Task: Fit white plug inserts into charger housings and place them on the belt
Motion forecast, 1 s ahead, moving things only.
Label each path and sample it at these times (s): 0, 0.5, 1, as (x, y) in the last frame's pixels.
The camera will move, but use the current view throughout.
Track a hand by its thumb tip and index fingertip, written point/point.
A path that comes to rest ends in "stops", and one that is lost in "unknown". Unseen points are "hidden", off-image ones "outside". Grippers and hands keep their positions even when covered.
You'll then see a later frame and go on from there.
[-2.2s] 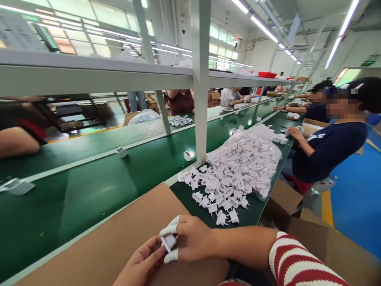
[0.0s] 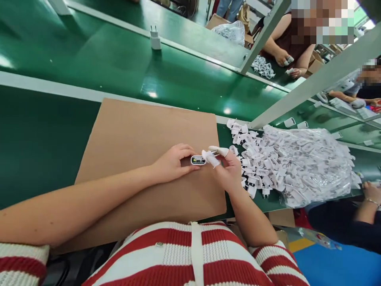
white charger housing: (198, 160) (191, 161) (190, 161)
white plug insert: (207, 155) (195, 160) (196, 160)
right hand: (209, 157)/(209, 149) (204, 163)/(194, 156) (205, 161)/(197, 158)

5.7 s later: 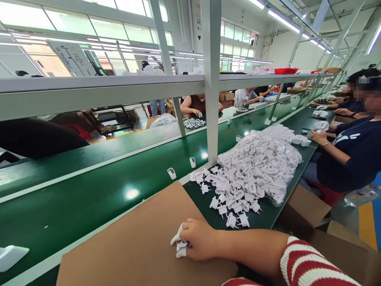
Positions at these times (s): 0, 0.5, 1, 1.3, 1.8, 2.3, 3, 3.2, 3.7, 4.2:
white charger housing: (171, 173) (171, 173) (171, 173) (171, 173) (155, 220) (153, 255) (149, 260) (148, 262) (121, 247) (72, 229)
white plug insert: (180, 245) (181, 245) (178, 242) (169, 243) (161, 236) (124, 276) (119, 283) (127, 277) (117, 243) hidden
right hand: (178, 258)/(174, 246) (179, 254)/(175, 246) (184, 235)/(178, 234) (181, 226)/(178, 221) (183, 220)/(183, 214) (182, 233)/(168, 233) (178, 234)/(167, 238) (182, 230)/(171, 235) (193, 205)/(191, 195) (194, 200)/(192, 188)

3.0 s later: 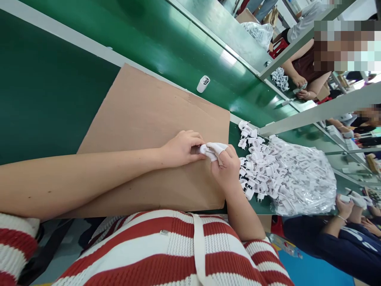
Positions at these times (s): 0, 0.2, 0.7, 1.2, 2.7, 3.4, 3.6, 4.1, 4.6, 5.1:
white charger housing: (202, 149) (201, 150) (205, 117) (163, 41) outside stops
white plug insert: (205, 149) (204, 149) (206, 110) hidden outside stops
white charger housing: (204, 83) (204, 83) (204, 83) (204, 83) (208, 150) (203, 147) (202, 146) (201, 148) (194, 156) (198, 171)
white plug insert: hidden hidden hidden (265, 148) (211, 148) (207, 148) (206, 148) (205, 148) (205, 151) (205, 160)
left hand: (208, 157)/(205, 152) (208, 156)/(205, 152) (200, 118)/(195, 110) (184, 63)/(158, 33) (209, 157)/(205, 154) (208, 156)/(205, 154) (207, 155)/(205, 154) (208, 156)/(206, 154) (208, 156)/(204, 154) (210, 157)/(209, 150)
right hand: (214, 152)/(207, 145) (216, 153)/(207, 146) (231, 146)/(235, 137) (239, 145)/(243, 135) (220, 155)/(210, 144) (219, 157)/(209, 146) (219, 157)/(207, 147) (221, 155)/(209, 152) (222, 155)/(209, 147) (215, 152)/(212, 138)

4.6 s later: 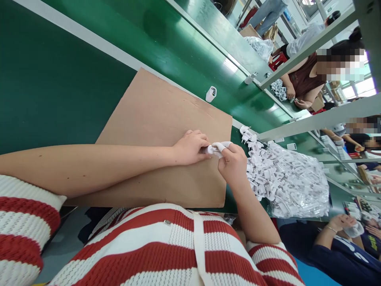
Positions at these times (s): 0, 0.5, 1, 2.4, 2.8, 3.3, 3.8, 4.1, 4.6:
white charger housing: (209, 149) (213, 162) (166, 54) (127, 28) stops
white plug insert: (212, 149) (215, 155) (176, 41) (121, 12) stops
white charger housing: (211, 95) (211, 95) (211, 95) (209, 149) (206, 148) (201, 149) (200, 150) (215, 144) (193, 70)
white plug insert: hidden hidden hidden (219, 147) (211, 145) (205, 146) (203, 148) (223, 143) (199, 61)
left hand: (211, 155)/(208, 153) (213, 156)/(212, 151) (170, 65)/(164, 55) (210, 156)/(210, 151) (210, 156)/(208, 152) (209, 155)/(206, 153) (210, 155)/(204, 153) (209, 145)/(210, 136) (192, 76)/(177, 57)
right hand: (224, 156)/(213, 147) (219, 152)/(216, 139) (237, 149)/(237, 140) (217, 151)/(218, 140) (217, 151)/(209, 144) (218, 153)/(207, 147) (215, 153)/(208, 144) (227, 141)/(235, 126) (240, 132)/(237, 127)

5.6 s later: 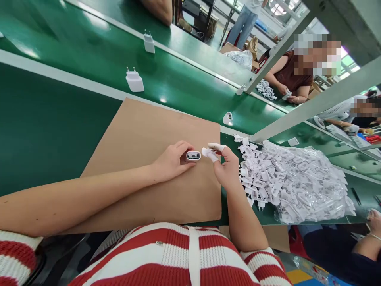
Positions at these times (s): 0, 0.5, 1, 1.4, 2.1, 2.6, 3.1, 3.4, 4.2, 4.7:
white charger housing: (193, 156) (175, 154) (173, 154) (173, 155) (166, 93) (146, 87) stops
white plug insert: (206, 152) (173, 151) (171, 151) (175, 153) (167, 87) (144, 78) (144, 78) (144, 78) (144, 78) hidden
white charger housing: (227, 118) (227, 118) (227, 118) (227, 118) (227, 118) (182, 102) (193, 156) (196, 157) stops
white plug insert: hidden hidden hidden hidden hidden hidden (210, 146) (196, 153) (188, 154) (188, 155)
left hand: (196, 161)/(195, 154) (192, 162)/(191, 159) (191, 161)/(190, 159) (192, 161)/(188, 160) (173, 98)/(168, 95) (192, 106)/(184, 103) (193, 164)/(193, 152) (193, 161)/(190, 157) stops
right hand: (209, 152)/(210, 145) (197, 158)/(189, 151) (198, 157)/(188, 151) (200, 161)/(189, 152) (227, 149)/(230, 141) (233, 151)/(229, 144) (211, 148)/(208, 145) (197, 155)/(197, 148) (194, 154)/(190, 151) (195, 155)/(192, 154)

